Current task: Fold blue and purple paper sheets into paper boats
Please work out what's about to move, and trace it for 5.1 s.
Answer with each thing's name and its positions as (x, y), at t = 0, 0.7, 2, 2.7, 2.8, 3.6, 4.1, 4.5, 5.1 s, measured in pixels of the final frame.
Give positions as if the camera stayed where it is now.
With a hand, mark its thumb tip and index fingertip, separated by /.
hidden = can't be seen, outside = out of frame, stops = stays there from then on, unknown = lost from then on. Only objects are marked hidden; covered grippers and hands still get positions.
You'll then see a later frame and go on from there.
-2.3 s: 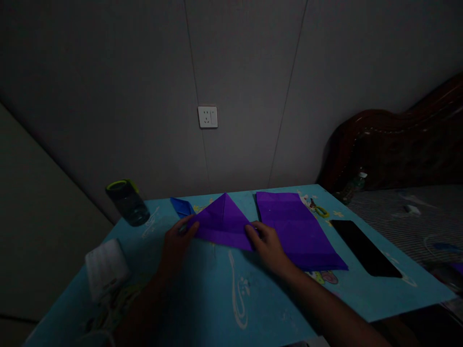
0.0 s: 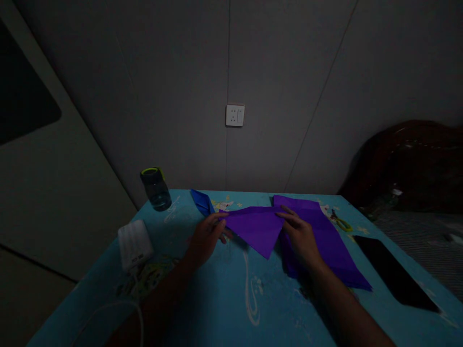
purple folded paper boat: (256, 227) (252, 225) (253, 238) (251, 213) (250, 214) (245, 213) (245, 222) (243, 223) (252, 218)
left hand: (226, 221)/(228, 216) (224, 219)/(212, 202) (221, 216)/(216, 221) (222, 218)/(219, 229) (223, 219)/(222, 224) (223, 220)/(224, 212) (222, 223)/(226, 215) (225, 228)/(229, 214) (245, 249)/(258, 236)
right hand: (279, 220)/(276, 215) (277, 218)/(280, 204) (288, 233)/(279, 223) (279, 217)/(273, 234) (279, 217)/(272, 233) (274, 224)/(271, 211) (272, 228)/(264, 220) (261, 234)/(254, 221) (251, 244)/(250, 247)

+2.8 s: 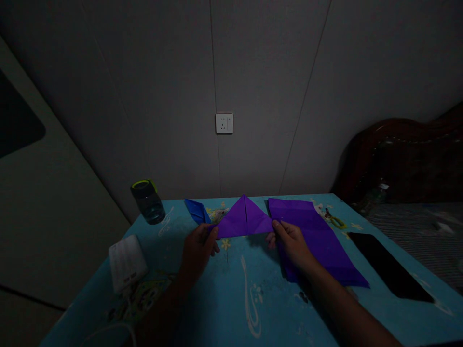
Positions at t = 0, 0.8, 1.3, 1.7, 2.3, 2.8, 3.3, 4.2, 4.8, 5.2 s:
purple folded paper boat: (245, 220) (240, 219) (240, 228) (238, 229) (246, 223) (247, 223) (238, 230) (243, 235) (249, 242) (248, 242)
left hand: (218, 228)/(217, 233) (217, 229)/(218, 220) (217, 232)/(221, 223) (220, 237)/(224, 221) (241, 256)/(254, 242) (226, 240)/(226, 223) (229, 234)/(226, 229) (228, 236)/(230, 233) (232, 240)/(230, 256) (233, 242)/(231, 254)
right hand: (273, 221)/(268, 237) (268, 228)/(265, 215) (267, 232)/(259, 225) (257, 239)/(249, 226) (247, 251)/(246, 254) (256, 233)/(255, 247) (248, 246)/(246, 249) (260, 236)/(253, 235) (261, 231)/(260, 222) (260, 230)/(258, 230)

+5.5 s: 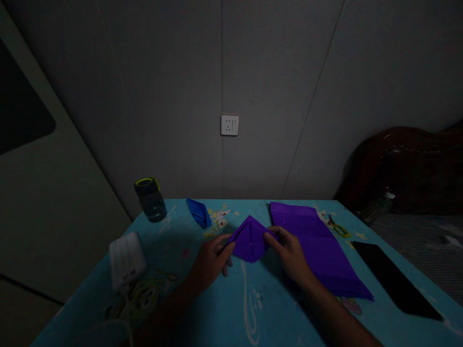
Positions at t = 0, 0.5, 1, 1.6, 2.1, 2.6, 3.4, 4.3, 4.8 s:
purple folded paper boat: (250, 240) (247, 234) (243, 234) (245, 234) (243, 247) (238, 249) (238, 256) (247, 252) (246, 245)
left hand: (234, 244)/(235, 237) (233, 244)/(232, 233) (233, 249)/(228, 245) (235, 249)/(230, 249) (241, 255)/(241, 250) (232, 239)/(236, 242) (235, 247)/(244, 241) (236, 249)/(240, 232) (234, 253)/(239, 234)
right hand: (265, 234)/(263, 235) (263, 240)/(263, 238) (263, 241)/(262, 238) (264, 240)/(262, 239) (259, 245)/(255, 238) (246, 261)/(241, 255) (242, 264)/(238, 241) (260, 249)/(254, 233) (266, 246)/(255, 243)

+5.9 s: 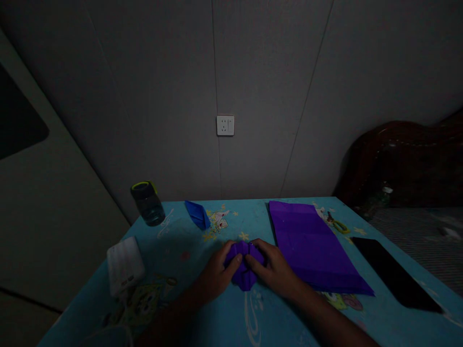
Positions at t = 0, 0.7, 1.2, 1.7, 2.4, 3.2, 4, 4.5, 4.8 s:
purple folded paper boat: (245, 263) (240, 239) (239, 238) (236, 243) (235, 252) (229, 249) (220, 249) (230, 238) (238, 257)
left hand: (241, 255)/(244, 252) (214, 232)/(215, 228) (212, 231)/(213, 229) (219, 233)/(218, 232) (225, 243)/(223, 242) (228, 240)/(227, 256) (224, 237)/(229, 238) (229, 236)/(226, 236) (237, 247)/(234, 253)
right hand: (247, 256)/(246, 255) (265, 233)/(264, 231) (265, 235)/(266, 233) (251, 260)/(248, 250) (251, 252)/(249, 242) (247, 255)/(250, 268) (242, 262)/(244, 275) (243, 263)/(242, 257) (247, 254)/(241, 252)

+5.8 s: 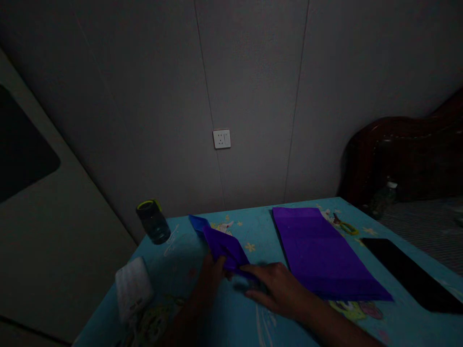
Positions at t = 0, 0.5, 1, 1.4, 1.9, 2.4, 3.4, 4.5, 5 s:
purple folded paper boat: (228, 252) (235, 239) (226, 222) (220, 222) (221, 224) (221, 224) (221, 224) (221, 219) (215, 219)
flat purple paper sheet: (321, 253) (321, 253) (321, 253) (321, 253) (321, 253) (321, 249) (317, 249) (307, 264) (307, 264)
left hand: (228, 256)/(228, 263) (232, 249)/(234, 251) (232, 257)/(235, 273) (233, 259)/(236, 275) (236, 260)/(237, 275) (237, 261)/(238, 277) (239, 262)/(240, 279) (207, 240)/(206, 244) (202, 242)/(201, 245)
right hand: (248, 295)/(239, 270) (258, 268)/(250, 263) (244, 240)/(240, 240) (236, 239)/(233, 235) (298, 284)/(289, 270) (310, 288)/(301, 287) (315, 281)/(312, 278) (231, 233)/(232, 234) (219, 236)/(221, 237)

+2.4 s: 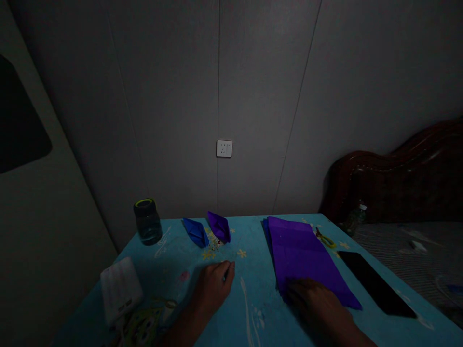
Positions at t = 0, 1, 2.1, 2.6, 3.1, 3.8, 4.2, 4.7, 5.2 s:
flat purple paper sheet: (306, 257) (304, 256) (294, 270) (294, 270) (294, 270) (294, 270) (292, 269) (285, 266) (260, 288)
left hand: (233, 264)/(231, 280) (235, 265)/(234, 282) (202, 243)/(200, 247) (196, 245)/(195, 248) (197, 244)/(196, 246) (200, 243)/(196, 243) (221, 258)/(221, 261) (233, 260)/(234, 275) (240, 268)/(240, 264)
right hand: (296, 292)/(287, 292) (302, 284)/(298, 282) (226, 238)/(226, 239) (214, 240)/(215, 242) (218, 239)/(218, 242) (217, 242)/(218, 239) (280, 315)/(270, 287) (294, 316)/(278, 306) outside/(261, 326)

